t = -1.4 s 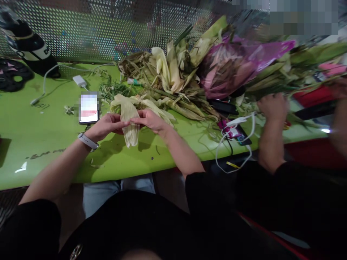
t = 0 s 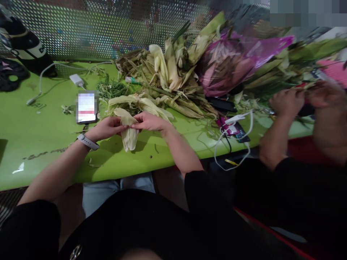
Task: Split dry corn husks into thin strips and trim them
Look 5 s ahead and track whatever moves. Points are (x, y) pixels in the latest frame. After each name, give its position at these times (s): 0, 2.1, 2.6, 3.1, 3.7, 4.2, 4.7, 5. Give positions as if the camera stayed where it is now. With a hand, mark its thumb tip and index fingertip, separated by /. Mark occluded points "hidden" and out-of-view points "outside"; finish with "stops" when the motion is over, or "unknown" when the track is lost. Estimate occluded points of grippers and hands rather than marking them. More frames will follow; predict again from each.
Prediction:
pale corn husk: (128, 128) (93, 123) (120, 116) (120, 117) (118, 113) (123, 116) stops
pale corn husk strip: hidden (152, 102) (135, 114) (140, 113) (133, 130) stops
left hand: (129, 130)/(128, 129) (101, 110)/(102, 117) (125, 119)/(124, 122) (124, 115)/(125, 120) (121, 113)/(117, 116) (127, 117)/(125, 118) (122, 113)/(122, 117) (121, 114)/(121, 109)
right hand: (129, 130)/(132, 129) (154, 95)/(155, 97) (129, 115)/(130, 114) (137, 116)/(139, 119) (130, 117)/(135, 116) (129, 111)/(129, 113) (131, 113)/(130, 115) (131, 111)/(131, 115)

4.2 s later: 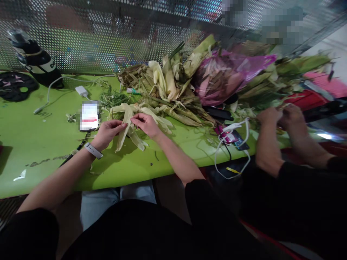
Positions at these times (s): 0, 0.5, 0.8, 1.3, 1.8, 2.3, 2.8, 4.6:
pale corn husk: (125, 124) (126, 123) (126, 122) (130, 125) (115, 121) (119, 124) (128, 124) hidden
left hand: (128, 125)/(127, 126) (125, 122)/(124, 125) (124, 122)/(124, 117) (127, 128)/(126, 129) (118, 117)/(116, 118) (122, 122)/(119, 122) (126, 124)/(125, 125) (126, 124)/(126, 123)
right hand: (130, 120)/(131, 122) (132, 121)/(132, 124) (132, 120)/(133, 123) (134, 119)/(136, 122) (150, 107)/(150, 110) (129, 128)/(133, 128) (126, 129)/(129, 125) (204, 80)/(204, 78)

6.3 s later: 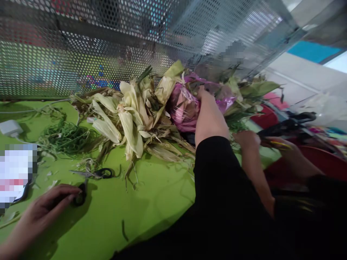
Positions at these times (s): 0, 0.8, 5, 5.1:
bunch of green corn husks: hidden (222, 64) (128, 132) (128, 132)
pointed green corn husk: hidden hidden (112, 152) (96, 152)
left hand: (70, 198)/(78, 192) (71, 204)/(78, 191) (99, 174)/(98, 152) (103, 197)/(98, 162)

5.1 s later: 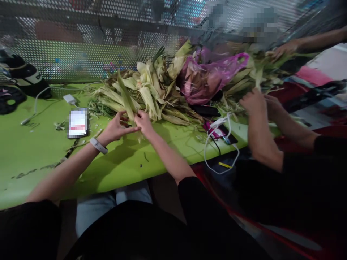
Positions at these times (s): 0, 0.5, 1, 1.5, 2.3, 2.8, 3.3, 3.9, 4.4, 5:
pointed green corn husk: (128, 105) (113, 125) (108, 126) (108, 127) (108, 129) (107, 130) (107, 132) (105, 133) (110, 128) (147, 115)
left hand: (135, 128)/(128, 113) (119, 134)/(114, 120) (114, 133)/(112, 120) (118, 134)/(119, 134) (116, 136)/(116, 139) (115, 134)/(114, 138) (117, 138)/(116, 141) (114, 139)/(113, 142) (116, 137)/(113, 142) (71, 113)/(68, 110)
right hand: (131, 113)/(133, 117) (119, 127)/(122, 125) (119, 129)/(121, 126) (118, 132)/(120, 127) unknown

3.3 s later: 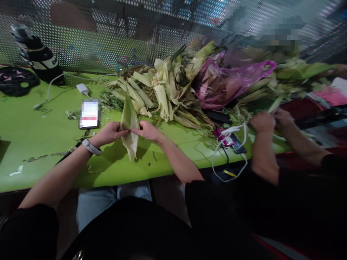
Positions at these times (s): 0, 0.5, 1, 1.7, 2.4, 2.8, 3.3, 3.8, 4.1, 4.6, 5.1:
pointed green corn husk: (130, 125) (125, 126) (132, 121) (165, 112) (145, 124) stops
narrow green husk strip: hidden hidden hidden (86, 99) (125, 124) (132, 121) (130, 126) (130, 125) (129, 124) (128, 120) (82, 108)
left hand: (129, 133)/(127, 135) (125, 133)/(124, 136) (128, 131)/(124, 136) (85, 102)/(82, 97) (133, 135)/(131, 128) (130, 131)/(129, 132) (131, 133)/(129, 134) (129, 132)/(127, 134) (127, 132)/(127, 134) unknown
right hand: (129, 131)/(131, 130) (129, 131)/(130, 130) (131, 124)/(132, 125) (161, 110)/(162, 112) (132, 123)/(133, 125) (129, 129)/(131, 128) (129, 134)/(129, 132) (129, 133)/(130, 133) (129, 132)/(133, 133) (131, 127)/(134, 130) (174, 104)/(171, 108)

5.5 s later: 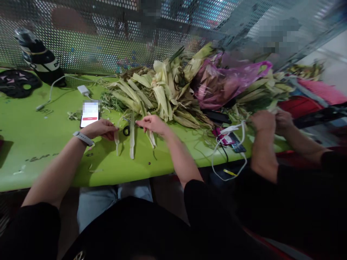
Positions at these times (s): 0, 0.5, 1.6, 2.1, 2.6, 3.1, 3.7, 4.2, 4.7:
pointed green corn husk: (149, 129) (149, 129) (133, 121) (131, 125) (133, 125) (134, 126) (131, 127) (210, 97) (151, 116)
narrow green husk strip: (117, 134) (112, 147) stops
left hand: (121, 131)/(116, 134) (121, 120)/(116, 124) (131, 126)/(130, 130) (133, 131)/(131, 131) (133, 127)/(131, 136) (136, 134)/(133, 140) (131, 134)/(129, 140) (103, 116)/(102, 122) (127, 97)/(126, 100)
right hand: (137, 124)/(141, 127) (149, 121)/(150, 123) (136, 127)/(138, 130) (135, 131)/(134, 132) (135, 131)/(134, 130) (135, 132)/(135, 131) (133, 134)/(135, 136) (196, 96)/(188, 93) (144, 118)/(143, 119)

